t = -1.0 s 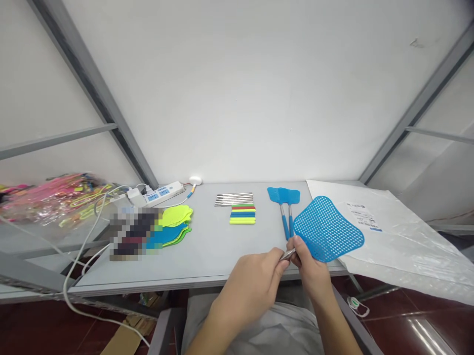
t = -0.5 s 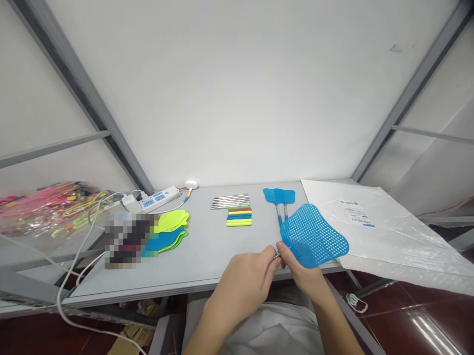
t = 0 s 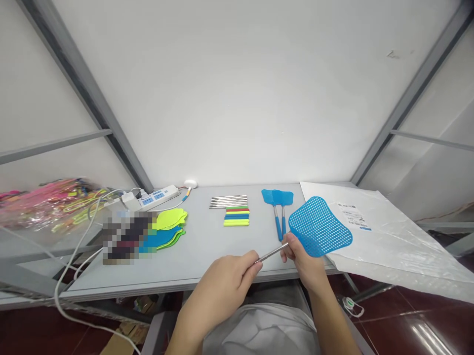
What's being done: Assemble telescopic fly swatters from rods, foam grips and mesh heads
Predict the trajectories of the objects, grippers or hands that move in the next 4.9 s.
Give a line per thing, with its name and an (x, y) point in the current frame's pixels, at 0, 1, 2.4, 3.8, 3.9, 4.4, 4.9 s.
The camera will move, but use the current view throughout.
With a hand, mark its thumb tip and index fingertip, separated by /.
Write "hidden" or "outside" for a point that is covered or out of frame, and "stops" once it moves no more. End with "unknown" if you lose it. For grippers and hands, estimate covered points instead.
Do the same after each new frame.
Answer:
blue telescopic fly swatter: (286, 246) (293, 239) (343, 244) (294, 257) (281, 256) (273, 245) (239, 246)
left hand: (258, 263)/(252, 281) (235, 259)/(229, 275) (261, 257)/(253, 266) (224, 251)/(241, 258) (199, 250)/(218, 258) (141, 248)/(164, 259) (76, 270)/(99, 265)
right hand: (287, 235)/(288, 252) (307, 227)/(309, 247) (281, 239)/(287, 262) (262, 243)/(265, 266) (266, 241)/(270, 265) (292, 229)/(300, 254) (309, 221)/(317, 246)

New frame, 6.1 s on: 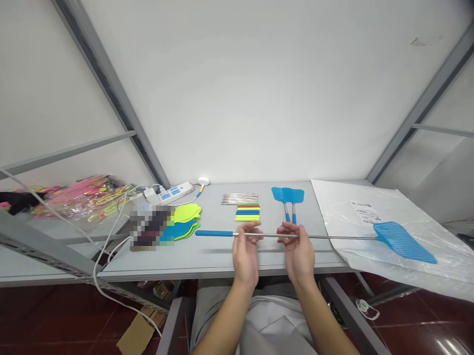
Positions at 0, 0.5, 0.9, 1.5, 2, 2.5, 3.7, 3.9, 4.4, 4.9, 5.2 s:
blue telescopic fly swatter: (315, 237) (266, 238) (261, 241) (286, 234) (248, 230) (254, 238) (314, 206) (307, 207) (299, 205) stops
left hand: (241, 229)/(251, 228) (160, 232)/(164, 240) (160, 232)/(174, 243) (211, 226)/(209, 237) (163, 233)/(163, 245) (189, 232)/(190, 251) (304, 238)/(310, 236) (296, 230)/(297, 220) (288, 245)/(292, 219) (286, 239)/(293, 220) (286, 238)/(293, 220)
right hand: (299, 226)/(285, 225) (336, 220)/(322, 219) (315, 226)/(300, 214) (321, 220)/(302, 211) (309, 225)/(301, 217) (292, 235)/(284, 229) (308, 215)/(304, 231) (306, 211)/(303, 217) (300, 216)/(303, 215) (301, 215)/(303, 211) (300, 214)/(302, 211)

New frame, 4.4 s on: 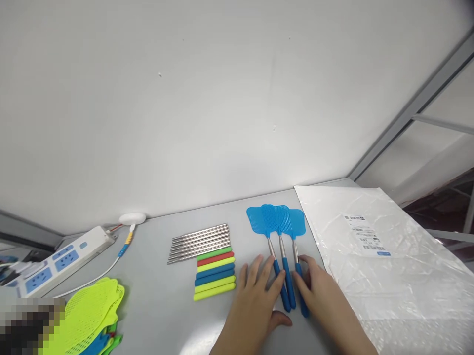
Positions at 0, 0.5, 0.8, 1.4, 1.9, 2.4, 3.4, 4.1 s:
blue telescopic fly swatter: (295, 253) (295, 249) (294, 248) (293, 248) (294, 247) (290, 251) (292, 273) (292, 273)
neon yellow foam grip: (215, 292) (215, 292) (215, 292) (215, 292) (215, 292) (215, 292) (224, 325) outside
telescopic metal rod: (200, 232) (200, 232) (200, 232) (200, 232) (200, 232) (200, 232) (205, 236) (217, 228)
left hand: (286, 323)/(285, 273) (281, 309)/(288, 275) (281, 308)/(287, 274) (288, 306)/(295, 269) (293, 308)/(295, 269) (260, 314)/(256, 278) (199, 344)/(195, 336) outside
right hand: (297, 268)/(297, 256) (296, 263)/(296, 248) (295, 263)/(295, 249) (296, 262)/(294, 247) (295, 260)/(294, 247) (288, 262)/(289, 249) (189, 240)/(191, 241) (196, 258)/(196, 249)

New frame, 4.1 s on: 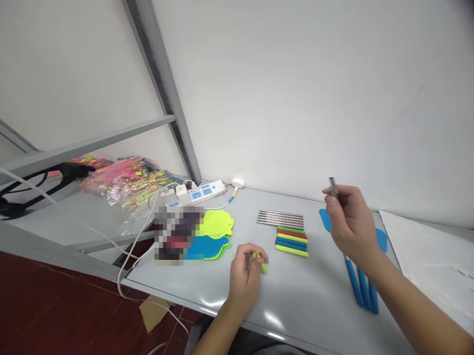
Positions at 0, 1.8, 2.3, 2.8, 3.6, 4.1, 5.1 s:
neon yellow foam grip: (261, 262) hidden hidden (254, 265) (227, 271) (259, 266) (276, 286)
telescopic metal rod: (335, 191) (290, 286) (291, 280) (242, 255) (206, 266) (262, 255) (316, 293)
neon yellow mesh head: (216, 223) (216, 223) (216, 223) (216, 223) (212, 229) (290, 218) (377, 296)
left hand: (259, 256)/(262, 257) (293, 280)/(295, 280) unknown
right hand: (328, 199)/(324, 196) (281, 266)/(276, 286) (276, 271)/(274, 289) (236, 251)/(229, 239) (209, 247)/(211, 246) (314, 220)/(305, 221) (380, 303)/(359, 302)

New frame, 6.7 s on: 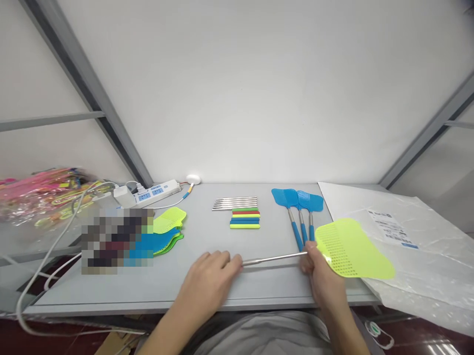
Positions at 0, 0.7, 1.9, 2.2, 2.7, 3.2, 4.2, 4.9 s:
neon yellow foam grip: hidden (222, 283) (170, 252) (169, 256) (188, 259) (165, 266) (160, 245) (159, 243)
telescopic metal rod: (273, 258) (297, 267) (274, 246) (282, 247) (313, 269) (317, 246) (316, 242) (318, 249)
neon yellow mesh head: hidden (379, 252) (383, 238) (393, 233) (402, 258) hidden hidden hidden
left hand: (235, 268)/(240, 266) (262, 272)/(261, 274) (224, 251)/(225, 252) (224, 251)/(225, 254) (242, 260)/(236, 264) (229, 258)/(222, 262) (225, 261)/(228, 254) (240, 239)/(250, 252)

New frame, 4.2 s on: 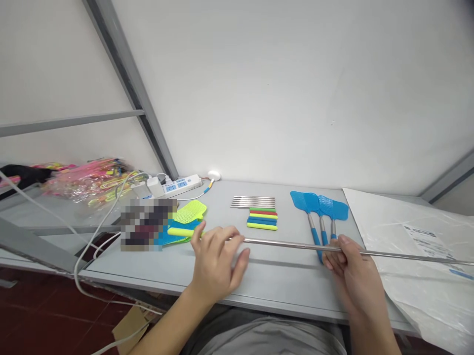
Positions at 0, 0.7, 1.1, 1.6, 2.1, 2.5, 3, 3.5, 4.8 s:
neon yellow foam grip: (187, 233) (186, 231) (180, 240) (195, 250) (206, 250) (193, 246) (197, 248) (188, 247) (189, 249)
telescopic metal rod: (344, 250) (345, 259) (329, 261) (343, 251) (347, 253) (334, 257) (319, 254) (297, 255) (267, 254)
neon yellow mesh head: hidden hidden outside (471, 266) (465, 266) (459, 267) (465, 254) (447, 257) (371, 256)
left hand: (244, 256)/(249, 250) (260, 236)/(269, 251) (211, 241)/(222, 242) (204, 245)/(213, 245) (223, 246)/(230, 246) (199, 242)/(206, 243) (204, 242)/(212, 243) (197, 243)/(209, 245) (198, 245)/(210, 247)
right hand: (336, 234)/(344, 261) (319, 244)/(319, 256) (305, 254)/(305, 260) (339, 247)/(332, 250) (321, 251)/(315, 252) (354, 252)/(342, 254) (335, 249)/(323, 246) (354, 255)/(341, 254) (336, 251)/(320, 244)

